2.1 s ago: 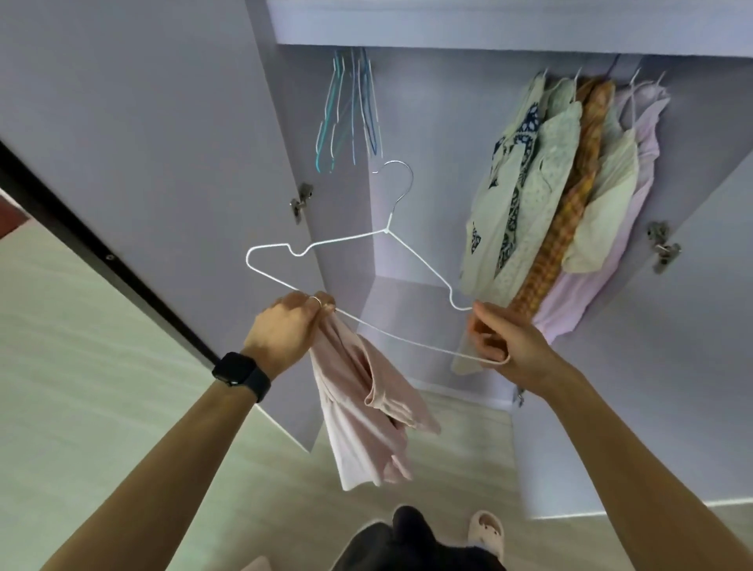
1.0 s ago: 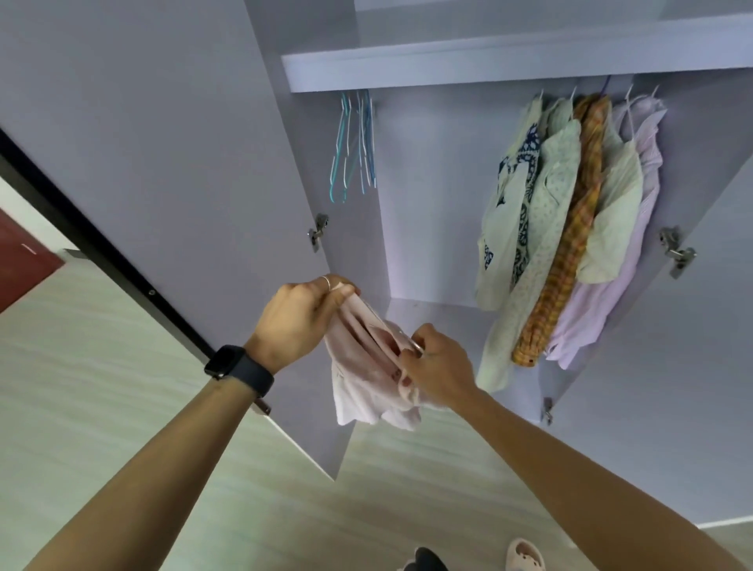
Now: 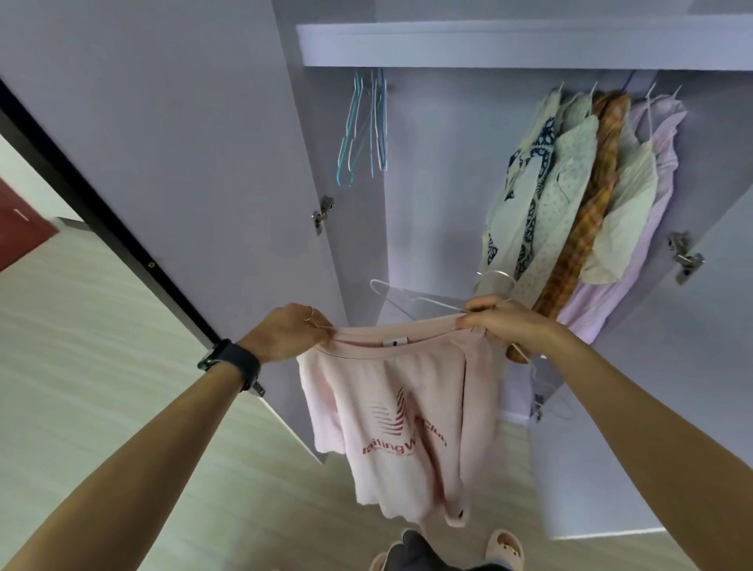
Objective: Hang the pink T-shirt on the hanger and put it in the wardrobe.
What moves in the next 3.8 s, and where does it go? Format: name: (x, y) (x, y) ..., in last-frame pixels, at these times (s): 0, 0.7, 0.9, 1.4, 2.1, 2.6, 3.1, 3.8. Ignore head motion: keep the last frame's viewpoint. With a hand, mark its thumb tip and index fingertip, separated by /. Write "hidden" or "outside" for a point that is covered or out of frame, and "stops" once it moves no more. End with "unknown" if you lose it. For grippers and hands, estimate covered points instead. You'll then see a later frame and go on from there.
pink T-shirt: (398, 414) (374, 323) (376, 304) (414, 298) (393, 277) (447, 298) (459, 331) (379, 334)
white wire hanger: (471, 320) (503, 150) (494, 80) (446, 121) (446, 195) (464, 200) (439, 196) (390, 240)
left hand: (331, 329)/(334, 330) (400, 220)/(398, 226) (398, 190)/(400, 196) (391, 143)/(383, 154) (334, 103)/(336, 112) (353, 126)/(346, 147) (404, 211)/(398, 226) (397, 221)/(386, 233)
right hand: (455, 325)/(456, 320) (551, 159)/(554, 187) (538, 126)/(548, 149) (494, 158)/(492, 199) (477, 199)/(495, 220) (449, 202)/(474, 218) (431, 164)/(443, 196) (482, 215)/(478, 239)

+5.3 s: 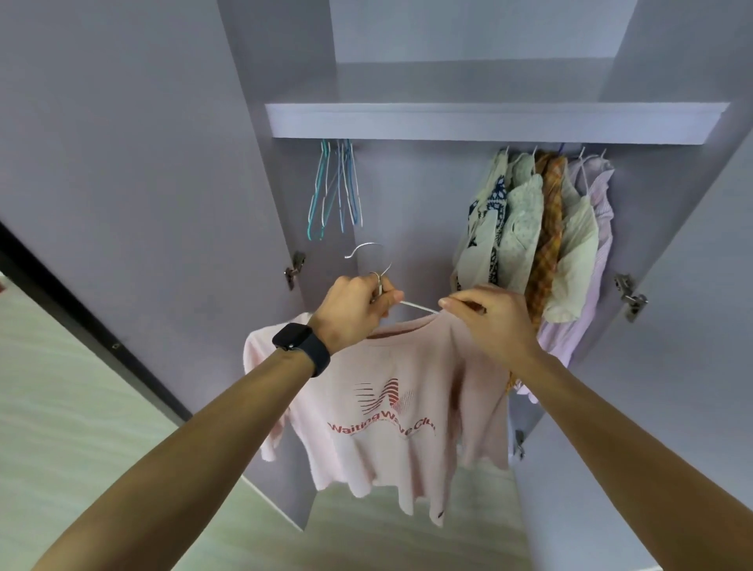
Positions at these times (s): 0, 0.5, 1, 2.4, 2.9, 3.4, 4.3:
pink T-shirt: (382, 406) (414, 388) (402, 368) (410, 355) (442, 345) (446, 292) (452, 258)
white wire hanger: (386, 308) (422, 293) (420, 287) (427, 246) (426, 243) (449, 219) (471, 172)
left hand: (395, 289)/(387, 301) (431, 274)/(426, 286) (430, 269)/(428, 279) (442, 229)/(437, 231) (402, 154)/(406, 107) (407, 148)/(405, 112) (409, 148)/(405, 111)
right hand: (446, 301)/(449, 302) (486, 303)/(486, 307) (475, 295)/(470, 287) (462, 272)/(463, 280) (444, 256)/(444, 267) (455, 237)/(452, 242) (463, 190)/(471, 199)

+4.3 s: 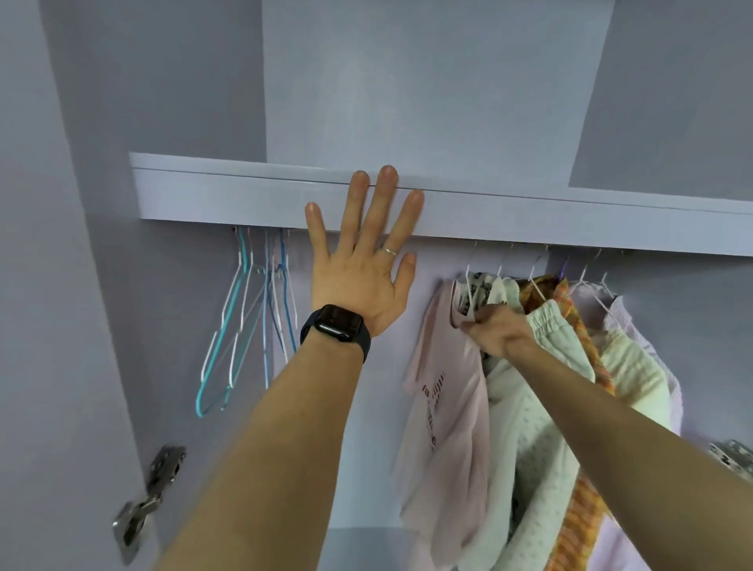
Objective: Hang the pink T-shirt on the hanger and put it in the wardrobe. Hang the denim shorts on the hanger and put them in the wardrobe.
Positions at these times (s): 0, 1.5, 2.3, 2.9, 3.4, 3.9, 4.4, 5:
pink T-shirt: (445, 424) (562, 376) stops

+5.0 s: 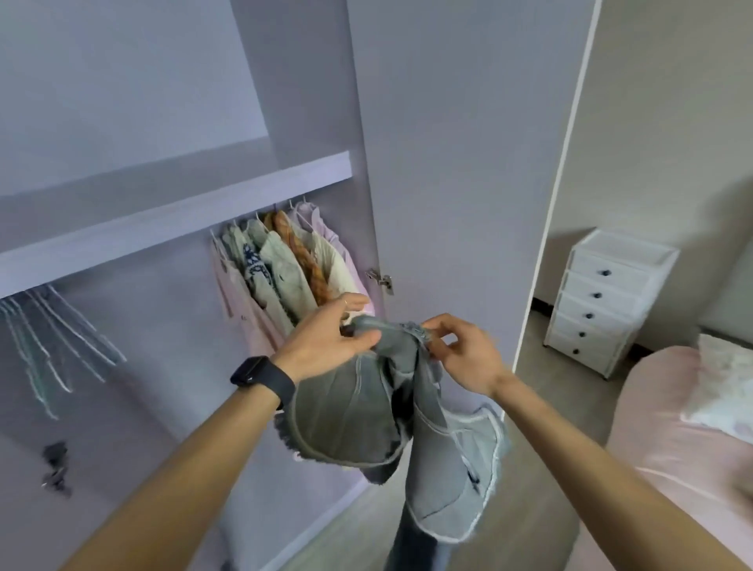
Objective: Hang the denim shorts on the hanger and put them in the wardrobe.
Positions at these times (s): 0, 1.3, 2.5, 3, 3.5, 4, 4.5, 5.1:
frayed blue denim garment: (400, 418) (319, 432) (306, 411) (303, 412) (272, 426) (267, 410) (262, 434) (140, 473)
left hand: (377, 335)/(371, 307) (257, 330)/(255, 329) (236, 343)/(241, 342) (227, 390)/(208, 397) (197, 418)/(194, 412) (188, 416)/(151, 431) (158, 432)/(141, 441) outside
right hand: (428, 339)/(419, 335) (341, 404)/(351, 400) (388, 356)/(373, 349) (330, 342)/(348, 337) (284, 335)/(300, 348) (279, 344)/(284, 341) (267, 349)/(274, 347) (157, 386)/(145, 377)

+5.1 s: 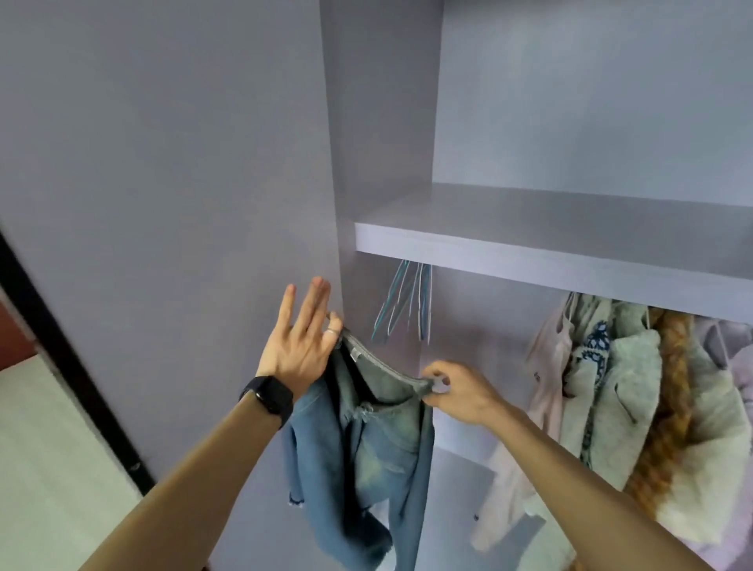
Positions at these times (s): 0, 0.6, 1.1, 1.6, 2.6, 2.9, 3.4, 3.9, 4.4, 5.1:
frayed blue denim garment: (365, 447) (336, 413) (325, 422) (333, 459) outside outside outside outside outside outside
white wire hanger: hidden (429, 297) (439, 293) (484, 360) outside outside outside (511, 569) outside outside
left hand: (312, 333)/(317, 324) (321, 323)/(328, 286) (324, 332)/(338, 302) (332, 342)/(336, 321) outside outside (372, 538)/(398, 528) (410, 570)/(388, 560) outside (460, 496)/(462, 499)
right hand: (423, 396)/(423, 380) (429, 315)/(436, 326) (444, 300)/(448, 305) (520, 408)/(506, 412) outside outside outside (483, 557)/(494, 561) outside outside

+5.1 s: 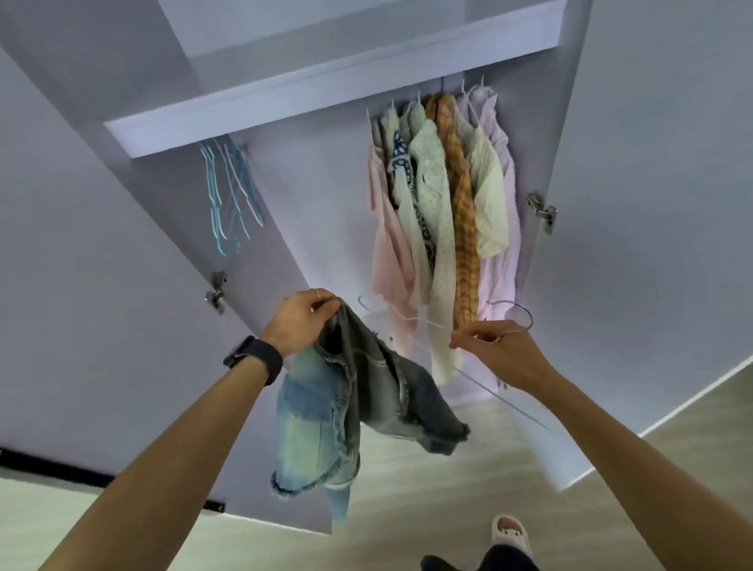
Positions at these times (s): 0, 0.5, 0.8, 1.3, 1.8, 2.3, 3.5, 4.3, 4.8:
frayed blue denim garment: (353, 400) (379, 385) (374, 402) (384, 407) (342, 319) (330, 350) (348, 328) (337, 351) (326, 353)
white wire hanger: (459, 347) (451, 357) (441, 365) (412, 308) (365, 223) (307, 262) (313, 247) (312, 274) (298, 296)
left hand: (335, 302)/(340, 304) (369, 300)/(377, 301) (375, 308)/(383, 308) (369, 320)/(377, 317) (306, 240)/(320, 226) (243, 279)/(247, 264) (271, 276)/(274, 265) (271, 322)/(267, 281) (288, 268)/(284, 274)
right hand: (452, 333)/(451, 344) (420, 333)/(428, 354) (388, 348)/(401, 366) (425, 290)/(437, 287) (377, 335)/(385, 333) (428, 285)/(427, 286) (416, 287)/(411, 285) (365, 254)/(371, 254) (371, 261)/(373, 267)

